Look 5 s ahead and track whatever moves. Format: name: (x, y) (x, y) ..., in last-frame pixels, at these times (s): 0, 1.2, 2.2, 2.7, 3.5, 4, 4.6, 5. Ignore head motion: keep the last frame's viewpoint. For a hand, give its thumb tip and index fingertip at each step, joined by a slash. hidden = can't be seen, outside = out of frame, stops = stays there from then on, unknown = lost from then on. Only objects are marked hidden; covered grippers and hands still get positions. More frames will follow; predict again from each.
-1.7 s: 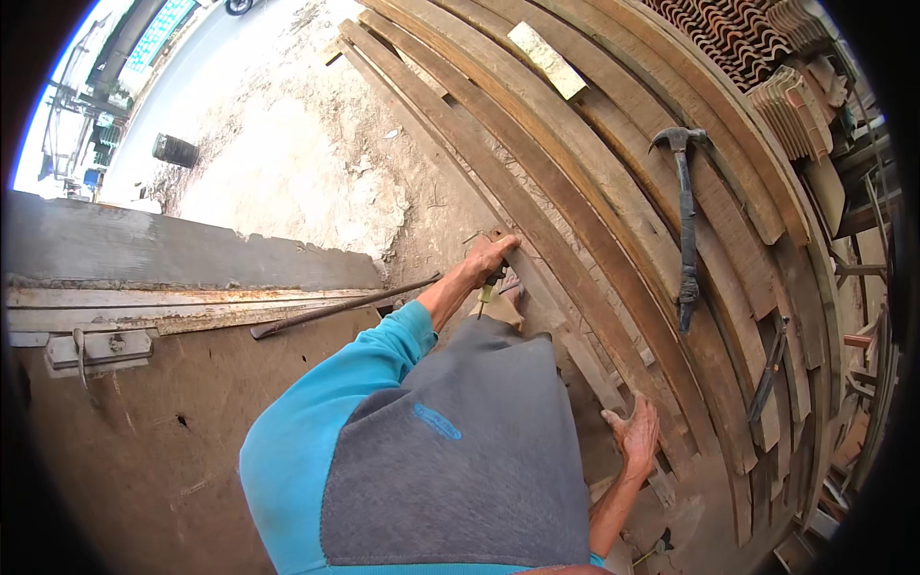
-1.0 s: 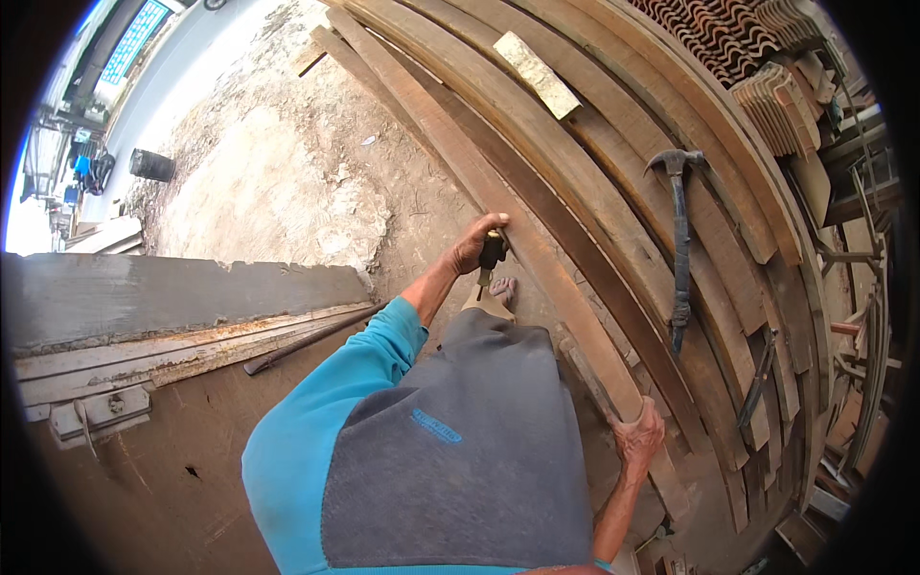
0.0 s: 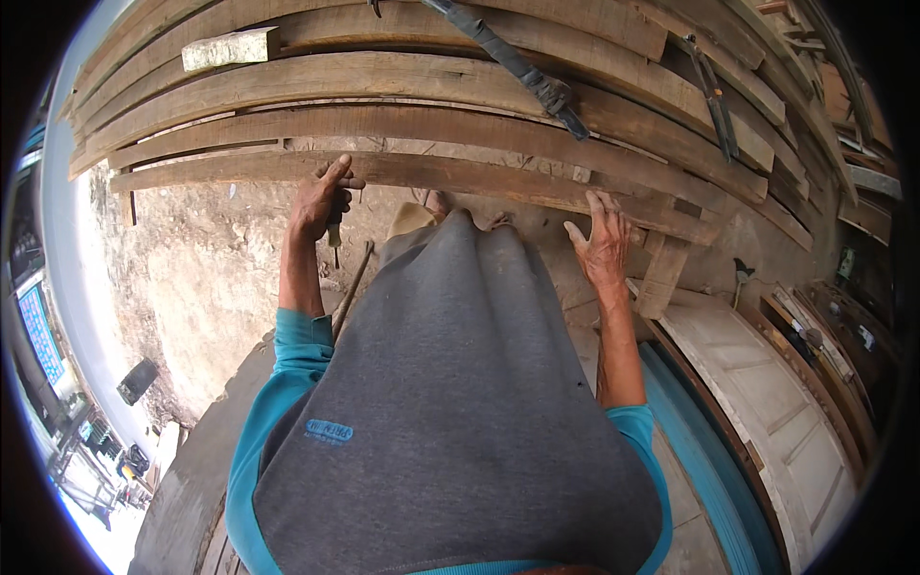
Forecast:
claw hammer with wrapped handle: (496, 49) (496, 49) (496, 49) (496, 49) (496, 49) (496, 49) (590, 102) (651, 149)
chisel with wrapped yellow handle: (335, 227) (447, 214) (608, 212) (596, 201) (540, 238) (407, 213) (415, 212) (507, 195)
long narrow brown wooden plank: (446, 174) (446, 174) (430, 182) (391, 201) (452, 207) stops
left hand: (342, 155)/(345, 170) (476, 201)/(470, 190) (450, 202)/(429, 168) (444, 215)/(431, 193) (547, 258)/(526, 222) (407, 211)/(394, 196) (417, 207)/(410, 193) (519, 196)/(510, 176)
right hand: (571, 227)/(592, 193) (476, 258)/(486, 219) (594, 222)/(602, 217) (588, 214)/(599, 208) (543, 259)/(546, 235) (686, 123)/(719, 113) (515, 56)/(532, 48) (628, 180)/(637, 171)

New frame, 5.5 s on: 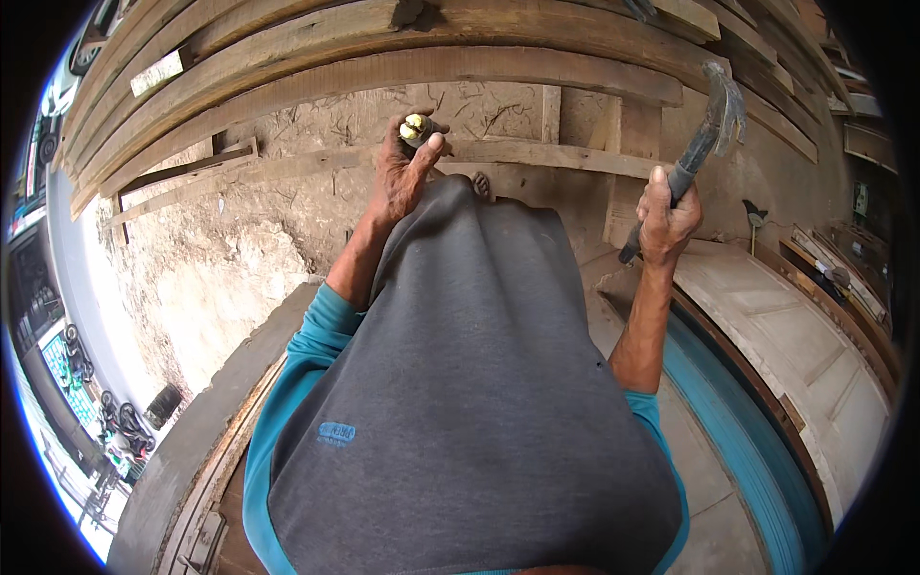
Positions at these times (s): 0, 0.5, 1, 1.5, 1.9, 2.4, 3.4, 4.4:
claw hammer with wrapped handle: (693, 158) (559, 217) (534, 236) (521, 242) (525, 244) (520, 253) (504, 258) (511, 228)
chisel with wrapped yellow handle: (417, 134) (406, 138) (415, 136) (442, 176) (431, 189) (436, 192) (448, 154) (465, 141)
left hand: (439, 137)/(429, 114) (433, 153)/(416, 127) (443, 152)/(420, 129) (456, 179)/(444, 159) (449, 189)/(437, 166) (450, 189)/(443, 169) (451, 168)/(445, 143) (465, 156)/(456, 130)
right hand: (658, 172)/(653, 180) (544, 228)/(552, 241) (521, 248)/(528, 256) (510, 261)/(521, 267) (508, 265)/(520, 266) (505, 273)/(515, 273) (484, 275)/(514, 270) (505, 255)/(531, 253)

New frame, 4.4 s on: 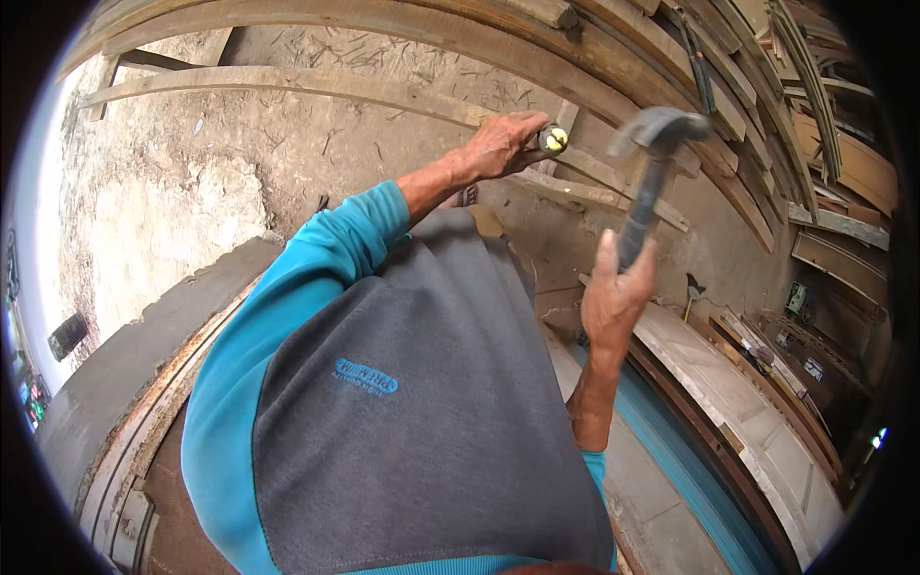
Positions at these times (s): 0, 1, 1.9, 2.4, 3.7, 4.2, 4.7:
claw hammer with wrapped handle: (641, 213) (565, 220) (556, 225) (543, 229) (584, 244) (663, 316) (611, 217)
chisel with wrapped yellow handle: (551, 139) (540, 138) (506, 126) (527, 93) (553, 151) (559, 147) (573, 151)
left hand: (545, 152)/(547, 128) (543, 153)/(547, 122) (533, 135)/(523, 121) (561, 109)/(534, 98) (553, 161)/(560, 142) (553, 157)/(558, 138) (558, 158)/(565, 144)
right hand: (610, 235)/(621, 241) (551, 239)/(572, 236) (544, 237)/(565, 236) (536, 241)/(550, 243) (576, 249)/(593, 250) (637, 266)/(642, 259) (589, 223)/(599, 227)

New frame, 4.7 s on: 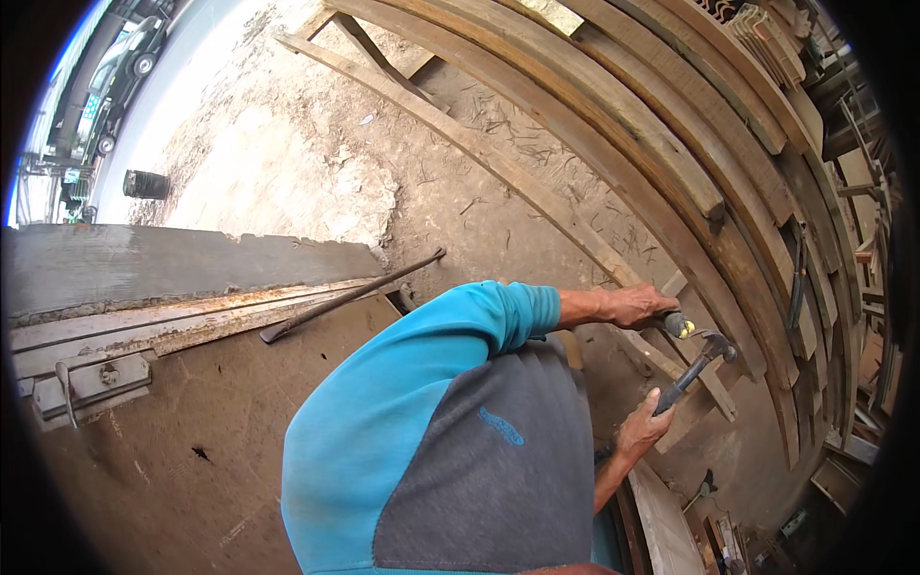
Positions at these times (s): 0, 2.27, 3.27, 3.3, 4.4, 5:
claw hammer with wrapped handle: (676, 391) (766, 228) stops
chisel with wrapped yellow handle: (674, 323) (478, 175) (504, 173) (504, 171) (551, 223) (618, 335)
long black pincers: (798, 276) (798, 276) (795, 268) (793, 270) (809, 287) (650, 359)
left hand: (661, 324)/(671, 315) (497, 161)/(494, 171) (518, 157)/(514, 167) (518, 157)/(514, 166) (578, 225)/(563, 202) (603, 339)/(626, 321)
right hand: (659, 389)/(663, 395) (768, 226)/(784, 229) (791, 289)/(807, 286) (783, 292)/(799, 288) (792, 301)/(794, 307) (635, 367)/(640, 343)

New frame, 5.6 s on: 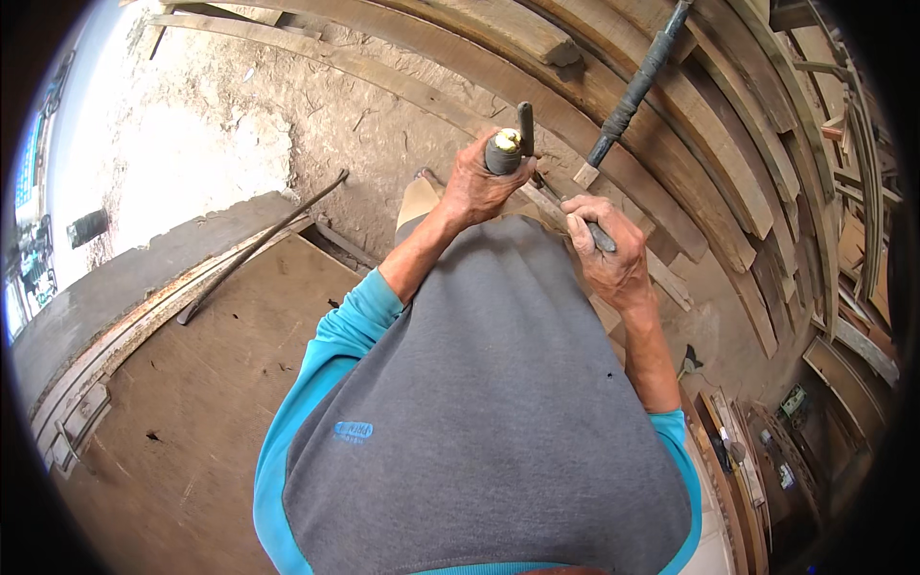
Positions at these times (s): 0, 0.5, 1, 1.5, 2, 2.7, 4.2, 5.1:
chisel with wrapped yellow handle: (503, 154) (509, 160) (495, 168) (383, 99) (395, 97) (382, 96) (369, 125) (308, 143)
long black pincers: (553, 191) (554, 182) (530, 164) (526, 157) (503, 160) (499, 139) (532, 108) outside
long narrow brown wooden plank: (453, 112) (453, 112) (453, 112) (475, 111) (480, 105) (492, 124) (386, 81) (386, 81)
left hand: (535, 165)/(523, 150) (541, 169)/(526, 157) (526, 175)/(512, 157) (399, 65)/(405, 76) (411, 64)/(404, 87) (403, 65)/(407, 71) (380, 102)/(384, 122) (309, 126)/(311, 132)
right hand: (573, 218)/(578, 213) (577, 189)/(574, 174) (522, 119)/(518, 125) (519, 117)/(524, 134) (468, 93)/(486, 108) (496, 93)/(498, 109) (628, 65)/(601, 35) outside

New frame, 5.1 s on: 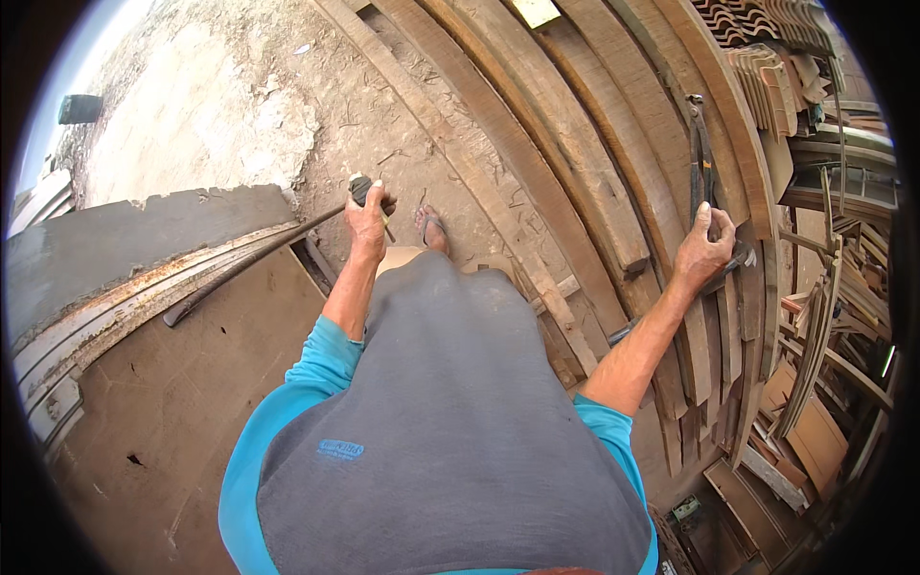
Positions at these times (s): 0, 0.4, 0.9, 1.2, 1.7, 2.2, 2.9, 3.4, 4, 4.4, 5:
claw hammer with wrapped handle: (704, 287) (681, 295) (695, 317) (629, 277) (556, 175) (557, 134) (596, 128) (672, 135) (707, 201) (620, 158) (697, 188)
chisel with wrapped yellow handle: (368, 198) (356, 166) (400, 94) (444, 82) (453, 93) (458, 101) (457, 100) (465, 118) (471, 124) stops
long black pincers: (701, 165) (663, 165) stops
left hand: (378, 183)/(374, 187) (372, 154)/(363, 150) (420, 86)/(418, 87) (471, 85)/(460, 90) (483, 104)/(466, 107) (485, 120)/(472, 114) (484, 118)/(469, 112) (485, 136)/(476, 125) (489, 140)/(483, 129) stops
right hand: (706, 204)/(714, 211) (685, 283)/(694, 295) (695, 303)/(690, 312) (626, 260)/(614, 262) (528, 189)/(536, 189) (521, 157)/(552, 144) (540, 145)/(585, 127) (629, 145)/(637, 144) (778, 215)/(758, 251) (589, 179)/(607, 186) (712, 187)/(702, 210)

